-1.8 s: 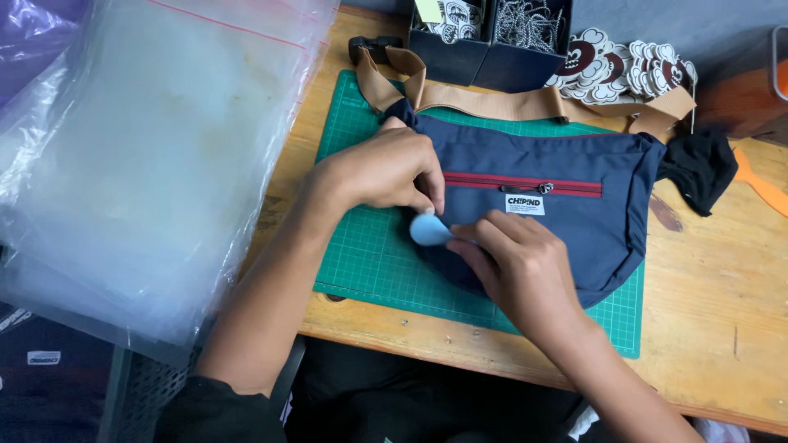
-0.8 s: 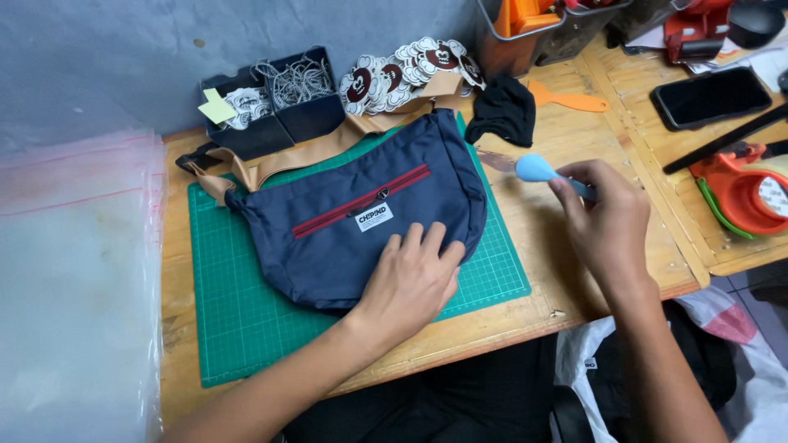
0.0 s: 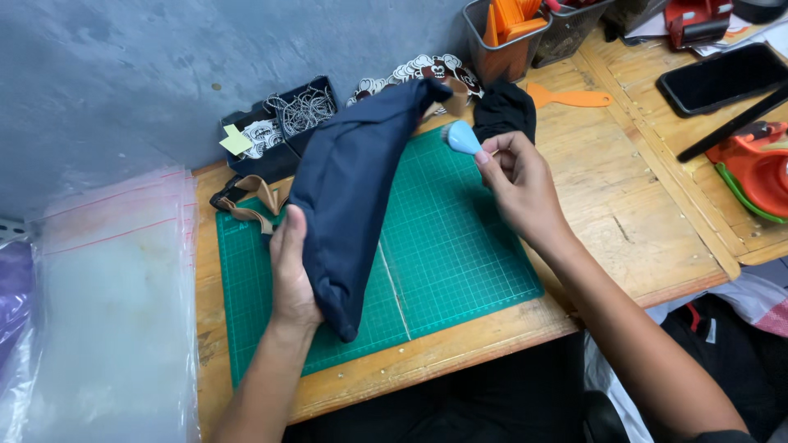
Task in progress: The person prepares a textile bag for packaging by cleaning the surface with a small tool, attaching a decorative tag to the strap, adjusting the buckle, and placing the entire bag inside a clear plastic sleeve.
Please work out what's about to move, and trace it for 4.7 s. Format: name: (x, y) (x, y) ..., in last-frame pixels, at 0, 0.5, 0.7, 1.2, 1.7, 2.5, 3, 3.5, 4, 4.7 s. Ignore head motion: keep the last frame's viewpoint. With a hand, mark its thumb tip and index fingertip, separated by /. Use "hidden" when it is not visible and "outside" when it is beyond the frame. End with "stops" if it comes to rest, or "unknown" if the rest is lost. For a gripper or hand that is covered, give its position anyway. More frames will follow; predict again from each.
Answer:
navy bag with tan strap: (348, 197) (249, 191) (309, 193) (399, 275) (392, 275) (373, 261) (374, 266) stops
small light blue brush: (474, 146) (456, 199) (486, 137) (452, 175) (338, 287) (333, 216) (331, 245) (317, 267) (328, 197) (316, 261)
left hand: (300, 191)/(322, 183) (120, 258)/(156, 176) (250, 295)/(239, 252) (303, 255)/(268, 251) (274, 226)/(264, 256) (299, 264)/(255, 243) (279, 261)/(266, 242) (276, 259)/(276, 235) (278, 260)/(275, 226) (293, 259)/(276, 223)
right hand: (479, 153)/(483, 149) (442, 175)/(450, 211) (447, 157)/(485, 177) (443, 199)/(432, 140) (347, 287)/(321, 270) (345, 223)/(333, 217) (348, 247)/(338, 242) (328, 267)/(319, 264) (343, 205)/(330, 198) (326, 258)/(318, 259)

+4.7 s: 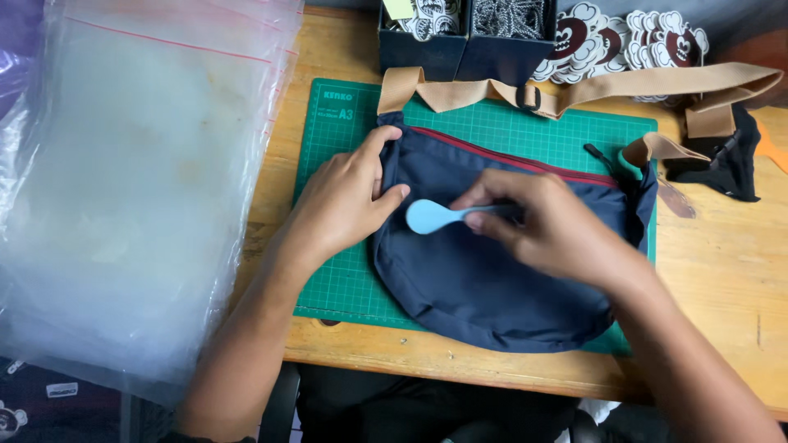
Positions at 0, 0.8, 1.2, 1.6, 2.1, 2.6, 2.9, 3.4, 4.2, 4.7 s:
small light blue brush: (449, 215) (589, 210) (657, 211) (577, 223) (547, 254) (586, 324) (591, 262) (506, 268) (753, 204) (704, 220)
left hand: (404, 191)/(401, 136) (446, 302)/(470, 177) (429, 297)/(467, 181) (435, 303)/(468, 180) (444, 304)/(466, 178) (430, 306)/(460, 181) (431, 305)/(462, 179) (431, 307)/(461, 178) (390, 157)/(379, 153) (392, 157)/(369, 152)
right hand: (466, 220)/(453, 214) (608, 223)/(599, 210) (688, 221)/(675, 213) (598, 240)/(589, 231) (566, 276)/(561, 268) (610, 321)/(591, 324) (611, 275)/(602, 269) (521, 268)/(508, 265) (762, 213)/(766, 202) (674, 193)/(677, 172)

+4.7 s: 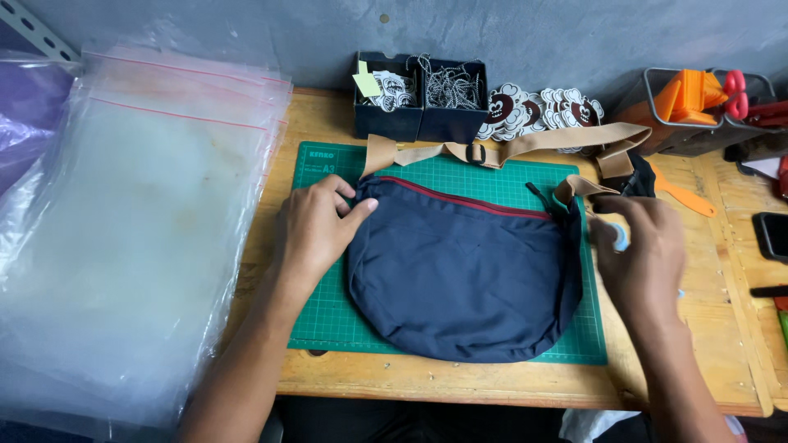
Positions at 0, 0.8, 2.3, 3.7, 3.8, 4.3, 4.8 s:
navy bag with tan strap: (465, 271) (467, 254) (432, 281) (435, 285) (435, 287) (422, 275) (433, 284)
small light blue brush: (625, 241) (644, 252) stops
left hand: (374, 202)/(353, 199) (373, 194)/(384, 169) (351, 186)/(333, 182) (353, 167)/(348, 140) (353, 173)/(344, 140) (337, 189)/(333, 159) (493, 222)/(499, 203)
right hand: (600, 221)/(598, 204) (374, 195)/(414, 133) (520, 220)/(534, 194) (366, 166)/(369, 179) (380, 174)/(388, 181) (543, 187)/(558, 191) (540, 187)/(541, 186)

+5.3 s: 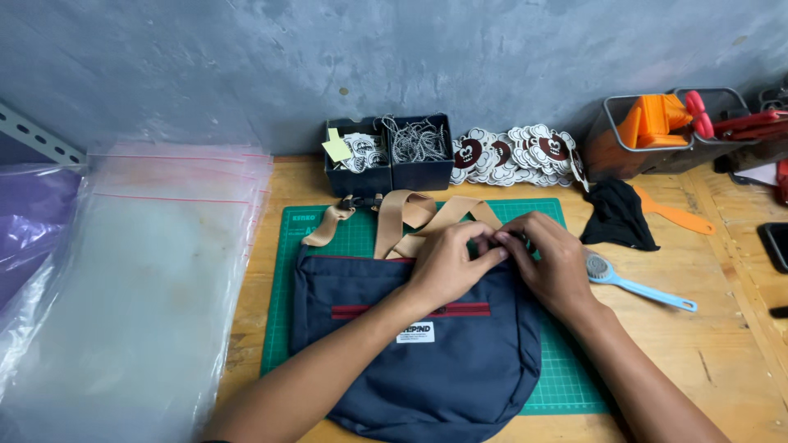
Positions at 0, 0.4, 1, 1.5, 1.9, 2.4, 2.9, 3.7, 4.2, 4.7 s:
small metal ball chain: hidden hidden hidden hidden (507, 239) (507, 246) (500, 244) (487, 241) (508, 241) (509, 238)
left hand: (506, 253)/(499, 246) (496, 244)/(493, 247) (490, 240)/(493, 242) (494, 240)/(501, 236) (487, 234)/(497, 233) (490, 234)/(502, 233) (490, 234)/(502, 233) (484, 246)/(492, 214) (481, 239)/(483, 202) (499, 245)/(499, 218)
right hand: (500, 232)/(501, 231) (436, 147)/(440, 148) (426, 121)/(424, 118) (523, 105)/(514, 95) (511, 234)/(506, 229) (520, 248)/(519, 246) (513, 253)/(511, 252) (504, 244)/(502, 246) (523, 233)/(515, 228) (509, 246)/(501, 242)

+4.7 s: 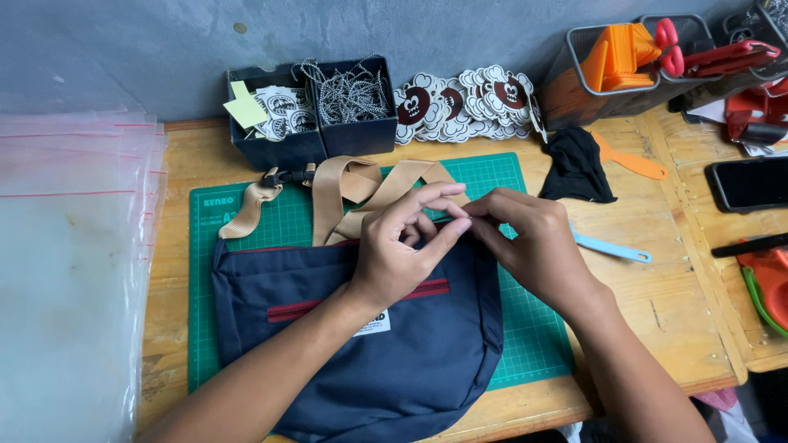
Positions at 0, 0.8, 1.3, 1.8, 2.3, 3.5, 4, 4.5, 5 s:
small metal ball chain: (471, 207) (474, 202) (463, 188) (447, 182) (449, 189) (466, 208) (466, 210) (467, 218) (462, 224)
skull-and-crossbones tag: hidden hidden hidden hidden (451, 75) (488, 223) (488, 224) (480, 237) (464, 262)
left hand: (461, 220)/(459, 189) (458, 215)/(463, 208) (454, 201)/(456, 198) (444, 190)/(445, 188) (447, 195)/(451, 186) (458, 212)/(464, 203) (458, 211)/(467, 201) (456, 223)/(462, 213) (455, 211)/(461, 201)
right hand: (471, 218)/(462, 215) (480, 190)/(479, 187) (505, 152)/(500, 150) (429, 108)/(448, 107) (466, 88)/(478, 90) (497, 201)/(486, 200) (493, 205)/(486, 204) (482, 216)/(487, 189) (474, 230)/(476, 230)

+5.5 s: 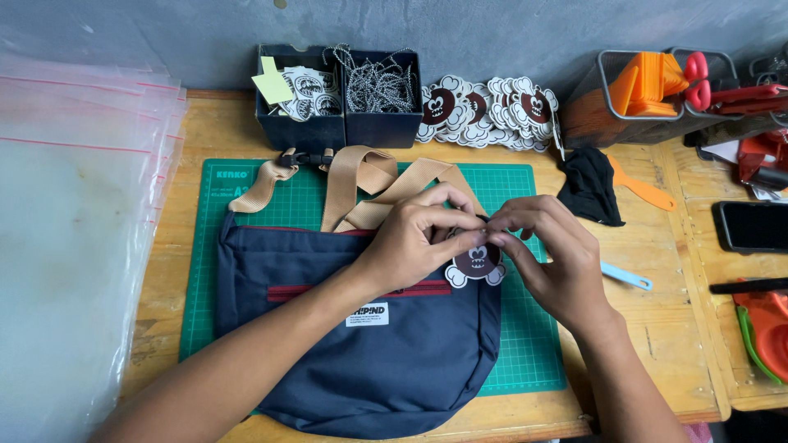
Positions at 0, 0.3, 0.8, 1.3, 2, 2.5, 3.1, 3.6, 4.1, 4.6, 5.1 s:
small metal ball chain: (485, 228) (475, 210) (484, 222) (481, 227) (482, 228) (490, 233) (487, 230) (479, 232) (473, 225) (471, 217) (467, 219)
skull-and-crossbones tag: (475, 258) (467, 249) (459, 258) (463, 259) (464, 261) (467, 261) (463, 259) (472, 258) (479, 256) (473, 254) (470, 251)
left hand: (484, 234)/(490, 229) (477, 214)/(483, 210) (481, 226)/(491, 222) (480, 231)/(489, 231) (480, 236)/(486, 230) (482, 235)/(488, 236) (484, 230)/(497, 226) (474, 231)/(468, 231) (472, 216)/(467, 226) (466, 214)/(468, 224) (471, 210)/(463, 224)
right hand: (491, 231)/(493, 225) (481, 232)/(481, 212) (479, 252)/(487, 208) (489, 226)/(488, 223) (496, 231)/(483, 223) (497, 228)/(492, 232) (488, 217)/(491, 222) (481, 220)/(485, 222) (479, 221)/(480, 222) (473, 221)/(474, 218) (470, 218)/(474, 219)

